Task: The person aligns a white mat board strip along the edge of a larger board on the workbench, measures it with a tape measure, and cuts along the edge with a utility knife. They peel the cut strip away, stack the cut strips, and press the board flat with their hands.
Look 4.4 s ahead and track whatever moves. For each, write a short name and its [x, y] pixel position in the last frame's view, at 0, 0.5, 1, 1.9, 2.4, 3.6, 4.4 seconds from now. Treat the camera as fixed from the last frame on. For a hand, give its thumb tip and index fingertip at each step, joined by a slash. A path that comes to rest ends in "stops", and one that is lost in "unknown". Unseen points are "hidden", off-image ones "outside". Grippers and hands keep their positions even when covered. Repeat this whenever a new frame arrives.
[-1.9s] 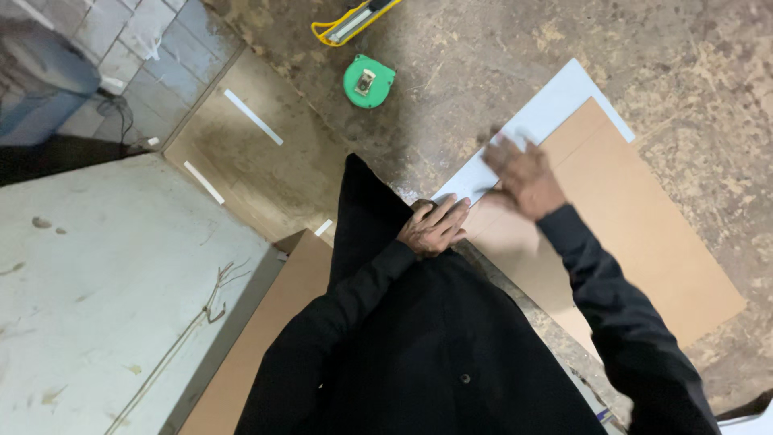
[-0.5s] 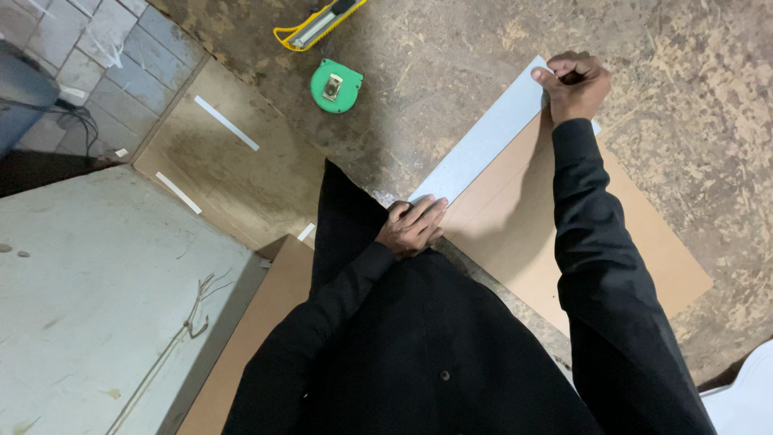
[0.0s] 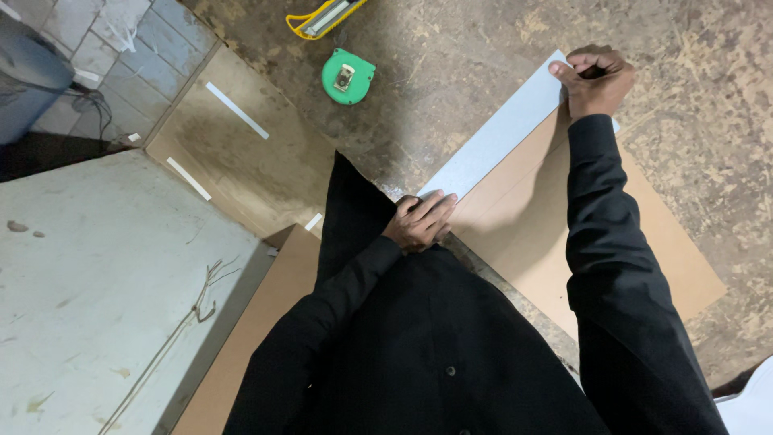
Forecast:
white mat board strip: [501, 132] [500, 131] [498, 131] [481, 132] [471, 135] [461, 131] [465, 129]
large brown board: [574, 230] [574, 230] [574, 230] [589, 244] [585, 249] [573, 236] [606, 244]
left hand: [449, 222]/[452, 203] [447, 222]/[450, 202] [447, 221]/[449, 201] [459, 151]/[488, 125] [442, 148]/[480, 118] stops
right hand: [550, 53]/[568, 51] [552, 54]/[566, 51] [552, 52]/[569, 51] [634, 304]/[672, 327] [627, 317]/[652, 332] [635, 297]/[667, 312] [457, 246]/[490, 217]

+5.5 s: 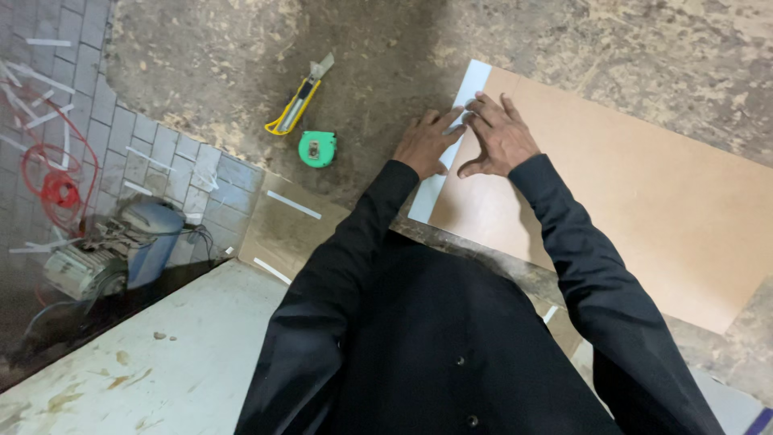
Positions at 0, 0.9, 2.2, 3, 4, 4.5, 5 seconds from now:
green tape measure: [316, 149] [414, 165] [382, 138] stops
yellow utility knife: [300, 100] [353, 122] [339, 93] stops
left hand: [442, 174]/[461, 129] [420, 194]/[431, 127] [410, 147]/[405, 138] [418, 136]/[416, 140] [415, 141]/[414, 143] [422, 142]/[418, 147] [410, 139]/[412, 138]
right hand: [461, 179]/[466, 119] [430, 159]/[434, 143] [457, 155]/[462, 140] [435, 185]/[456, 118] stops

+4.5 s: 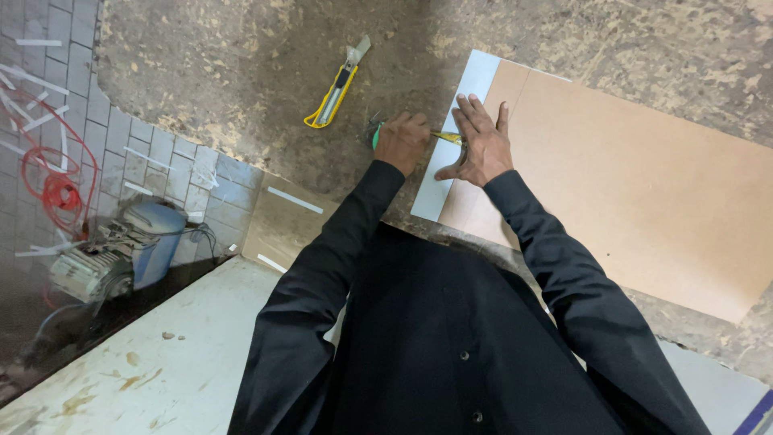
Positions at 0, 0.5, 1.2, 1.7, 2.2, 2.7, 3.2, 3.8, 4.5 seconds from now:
green tape measure: [384, 134] [379, 134] [405, 145] [425, 153] [449, 84] [429, 35] [419, 35] stops
left hand: [424, 135]/[419, 140] [411, 132]/[413, 131] [403, 128]/[387, 97] [433, 179]/[428, 118] [447, 112]/[464, 43] [445, 55]/[445, 42] [451, 51]/[454, 45] stops
right hand: [435, 182]/[457, 110] [436, 180]/[456, 110] [477, 192]/[497, 129] [442, 155]/[441, 127] [460, 77]/[466, 64] [484, 62]/[488, 51] [474, 85]/[484, 47] [465, 100]/[470, 49] [462, 98]/[468, 48]

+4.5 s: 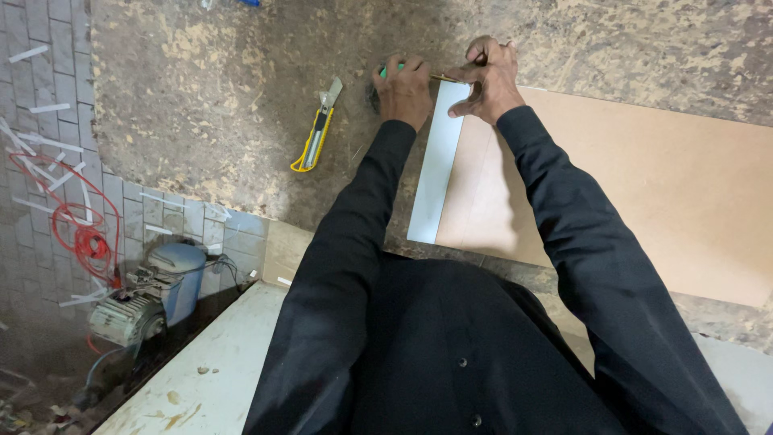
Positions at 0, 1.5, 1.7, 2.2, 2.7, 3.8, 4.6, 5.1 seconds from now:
green tape measure: [391, 70] [386, 110] stops
yellow utility knife: [316, 130] [325, 119] [312, 120] [463, 101] [464, 96] [448, 207] [467, 95] [463, 124]
left hand: [420, 76]/[425, 67] [336, 132]/[309, 105] [326, 123]/[300, 104] [468, 126]/[458, 86] [466, 123]/[462, 84] [444, 240]/[443, 204] [471, 123]/[467, 82] [459, 153]/[463, 116]
right hand: [442, 120]/[440, 72] [474, 204]/[481, 138] [474, 202]/[485, 128] [471, 216]/[483, 131] [471, 218]/[482, 134] [473, 220]/[488, 134] stops

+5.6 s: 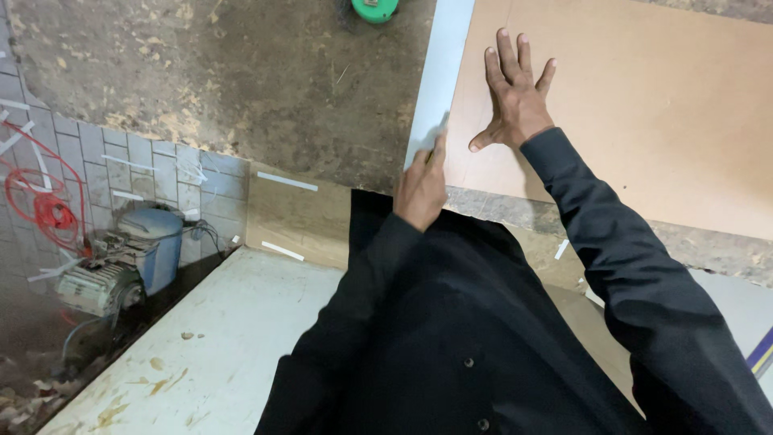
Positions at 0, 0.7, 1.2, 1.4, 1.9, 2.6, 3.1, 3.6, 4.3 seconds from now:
yellow utility knife: [442, 130] [421, 198] [460, 7] [463, 9] [454, 72] [417, 182] [460, 22] [459, 51] [364, 151]
left hand: [433, 173]/[440, 130] [416, 227]/[418, 190] [479, 43]/outside [477, 43]/outside [455, 112]/[454, 65] [414, 215]/[415, 172] [474, 43]/outside [465, 77]/[464, 26] [375, 178]/[362, 138]
right hand: [477, 157]/[494, 49] [477, 156]/[494, 48] [476, 155]/[493, 49] [475, 157]/[491, 50] [475, 158]/[492, 52] [476, 155]/[494, 47] [475, 157]/[492, 49] [476, 156]/[491, 51] [452, 113]/[479, 4]

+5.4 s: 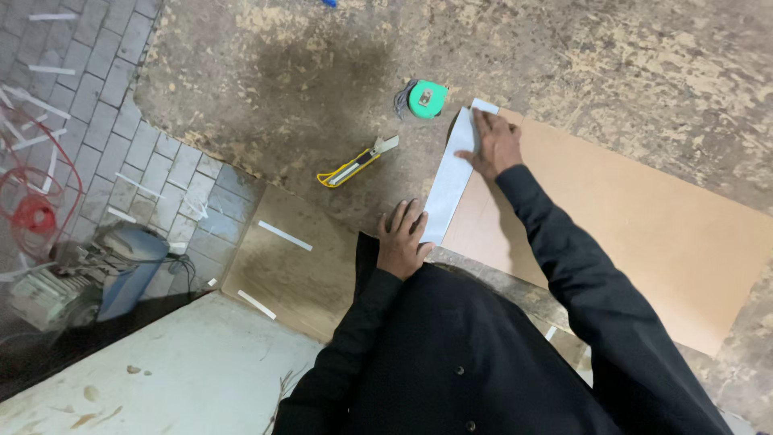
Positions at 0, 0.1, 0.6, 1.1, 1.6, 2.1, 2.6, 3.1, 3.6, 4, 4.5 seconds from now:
white mat board strip: [449, 178] [454, 175] [452, 177] [435, 165] [442, 168] [474, 110] [481, 117] outside outside stops
left hand: [433, 245]/[424, 215] [433, 245]/[424, 215] [432, 246]/[424, 215] [443, 202]/[444, 185] [437, 199]/[436, 166] [433, 156]/[424, 134] [424, 149]/[415, 137] outside [442, 156]/[442, 136] [452, 209]/[447, 187] [453, 206]/[456, 182]
right hand: [454, 154]/[476, 103] [459, 141]/[486, 91] [463, 140]/[475, 113] [445, 143]/[443, 117] [483, 122]/[483, 102] [528, 86]/[531, 74] [549, 92]/[554, 83] outside [574, 146]/[602, 130] [696, 272]/[730, 290] [763, 250]/[749, 270]

